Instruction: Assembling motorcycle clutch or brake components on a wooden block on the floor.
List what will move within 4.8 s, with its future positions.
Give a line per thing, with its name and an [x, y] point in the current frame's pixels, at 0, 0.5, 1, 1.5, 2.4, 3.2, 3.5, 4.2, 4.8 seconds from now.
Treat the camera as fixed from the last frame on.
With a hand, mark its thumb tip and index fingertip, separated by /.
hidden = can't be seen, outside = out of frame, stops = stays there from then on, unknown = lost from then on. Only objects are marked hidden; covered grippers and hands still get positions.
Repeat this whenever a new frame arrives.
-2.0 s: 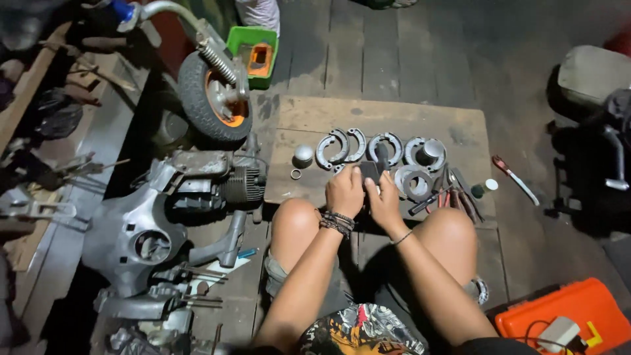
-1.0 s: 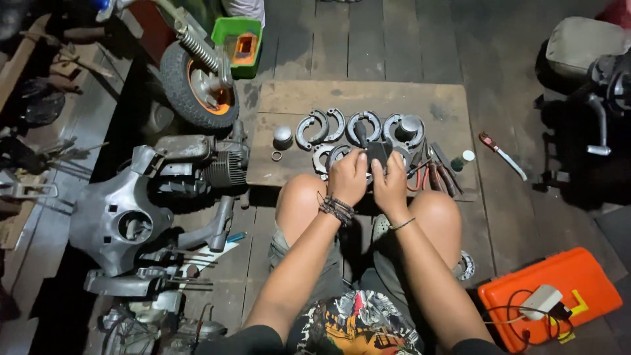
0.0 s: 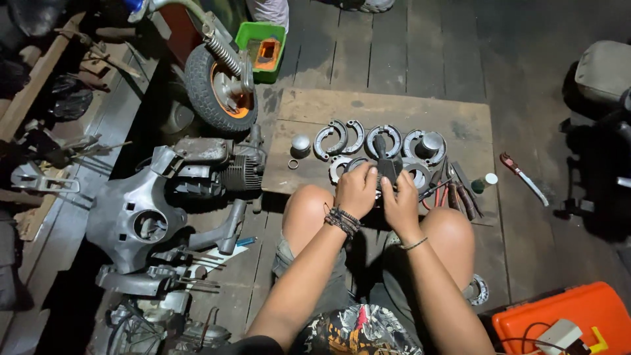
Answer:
flat metal file: [386, 175] [389, 175] [391, 176] [389, 175] [416, 186] [396, 167] [370, 167] [399, 120] [408, 131]
dark clutch plate ring: hidden hidden hidden hidden [409, 185] hidden hidden [387, 127] [402, 128]
left hand: [372, 168]/[376, 168] [376, 170]/[379, 169] [378, 171]/[381, 170] [375, 165]/[380, 164] [405, 178]/[406, 175] [382, 176]/[386, 174] [356, 173]/[360, 169] [385, 121]/[387, 120] [397, 122]/[402, 121]
right hand: [385, 179]/[383, 177] [388, 178]/[386, 179] [389, 180]/[388, 180] [387, 178]/[385, 178] [417, 188]/[412, 187] [395, 170]/[391, 167] [371, 167]/[368, 165] [400, 118]/[394, 114] [406, 127]/[406, 129]

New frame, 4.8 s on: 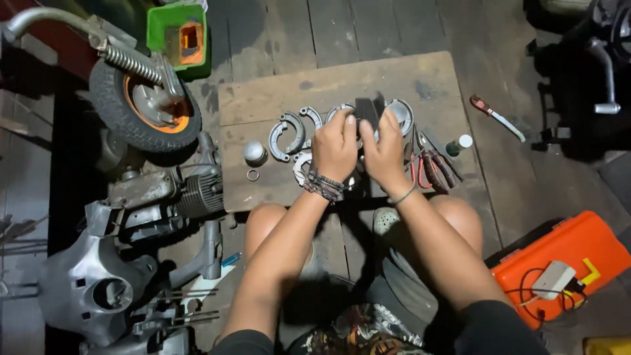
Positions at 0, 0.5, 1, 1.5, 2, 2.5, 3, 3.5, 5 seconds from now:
flat metal file: [365, 123] [332, 143] [320, 153] [379, 133] [372, 133] [352, 144] [357, 151] [424, 162] [382, 152]
dark clutch plate ring: [357, 122] [324, 138] [290, 154] [356, 127] [361, 137] [348, 137] [337, 136] [400, 163] [368, 155]
left hand: [349, 118]/[355, 112] [314, 138]/[318, 138] [270, 144]/[273, 134] [336, 129]/[340, 115] [355, 132]/[363, 133] [331, 129]/[340, 125] [314, 119]/[320, 115] [391, 148]/[395, 144] [358, 145]/[366, 141]
right hand: [361, 120]/[361, 120] [331, 142]/[329, 135] [317, 149]/[313, 145] [384, 125]/[380, 127] [371, 132]/[371, 131] [350, 140]/[349, 136] [353, 142]/[353, 146] [429, 141]/[426, 149] [385, 129]/[384, 141]

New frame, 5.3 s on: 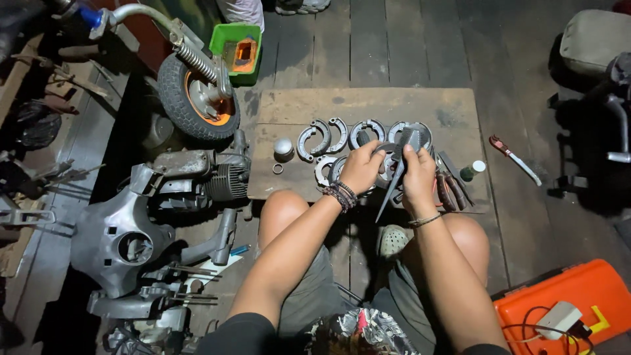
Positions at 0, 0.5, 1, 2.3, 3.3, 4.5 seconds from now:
flat metal file: [401, 163] [402, 162] [394, 151] [388, 154] [391, 154] [327, 143]
dark clutch plate ring: [388, 163] [390, 162] [382, 159] [378, 154] [383, 152] [318, 142]
left hand: [382, 152]/[389, 152] [383, 152]/[390, 151] [381, 151]/[385, 148] [368, 139]/[377, 143] [372, 147]/[379, 142] [308, 132]/[313, 130]
right hand: [405, 144]/[401, 152] [404, 143]/[401, 152] [393, 152]/[395, 149] [387, 154]/[388, 154] [391, 148]/[390, 151] [327, 139]/[324, 139]

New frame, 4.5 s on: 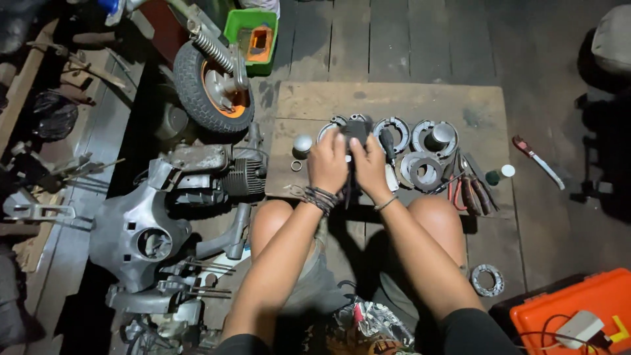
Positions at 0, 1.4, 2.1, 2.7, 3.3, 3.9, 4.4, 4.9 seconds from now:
flat metal file: [354, 143] [441, 154] [433, 156] [432, 151] [437, 145] [411, 162] [443, 161] [470, 171]
dark clutch plate ring: [346, 143] [426, 164] [416, 145] [419, 152] [413, 154] [407, 156] [421, 158] [458, 160]
left hand: [339, 133]/[342, 131] [420, 153]/[428, 153] [400, 130]/[409, 126] [411, 141]/[421, 138] [417, 152]/[421, 149] [403, 140]/[405, 138] [412, 139]/[420, 138] [453, 145]/[462, 141]
right hand: [354, 140]/[351, 139] [443, 146]/[439, 155] [438, 148]/[432, 150] [429, 144]/[428, 150] [435, 143]/[431, 143] [412, 155]/[411, 155] [448, 144]/[442, 149] [476, 156]/[470, 160]

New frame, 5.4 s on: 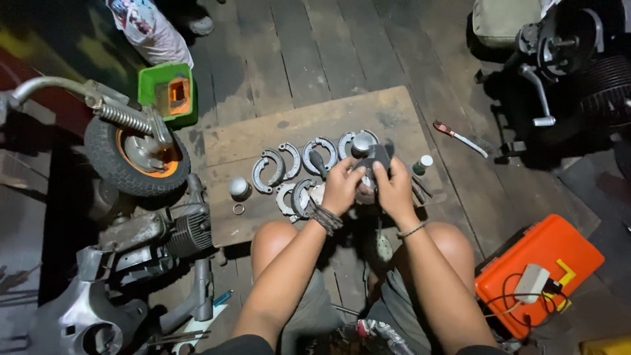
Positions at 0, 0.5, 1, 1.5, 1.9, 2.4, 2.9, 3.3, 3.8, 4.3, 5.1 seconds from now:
flat metal file: [379, 164] [342, 161] [344, 163] [336, 176] [336, 172] [344, 165] [363, 160] [365, 163] [348, 158] [352, 158] [339, 170]
dark clutch plate ring: [366, 175] [335, 174] hidden hidden hidden hidden [349, 172] [347, 165] [340, 172] [343, 173] [332, 170]
left hand: [366, 171]/[368, 169] [331, 165]/[335, 161] [330, 171]/[336, 169] [322, 167]/[327, 165] [322, 167]/[327, 165] [330, 170]/[334, 171] [333, 163]/[337, 160] [329, 159]/[335, 150] [333, 165]/[337, 163] [336, 169]/[340, 169] [325, 164]/[331, 164]
right hand: [378, 163]/[378, 170] [342, 161]/[340, 160] [344, 164]/[341, 164] [334, 173]/[332, 170] [335, 169]/[333, 167] [341, 165]/[339, 165] [369, 147]/[364, 149] [371, 146]/[368, 153] [344, 157]/[343, 159] [348, 158]/[348, 159] [339, 166]/[337, 169]

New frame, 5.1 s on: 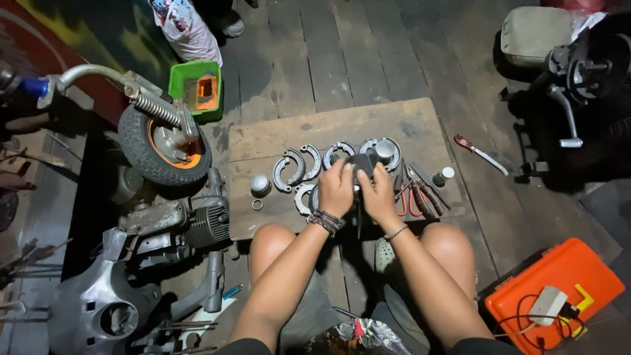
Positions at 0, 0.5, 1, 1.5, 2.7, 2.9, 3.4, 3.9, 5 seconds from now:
flat metal file: [362, 175] [385, 173] [382, 165] [377, 162] [343, 182] [341, 182] [344, 178] [367, 169] [417, 187]
dark clutch plate ring: [355, 174] [364, 169] [369, 176] [368, 176] [336, 194] [340, 192] [347, 188] [355, 184] [398, 181]
left hand: [349, 167]/[355, 168] [351, 162]/[355, 155] [359, 165]/[370, 163] [360, 172]/[365, 167] [330, 186]/[331, 184] [325, 181]/[329, 179] [333, 177]/[334, 174] [349, 185]/[349, 178] [393, 200]/[394, 178]
right hand: [362, 170]/[360, 173] [392, 155]/[386, 158] [381, 158]/[381, 166] [375, 160]/[375, 164] [344, 174]/[343, 176] [340, 176]/[337, 173] [344, 170]/[343, 172] [370, 154]/[365, 157] [428, 164]/[422, 171]

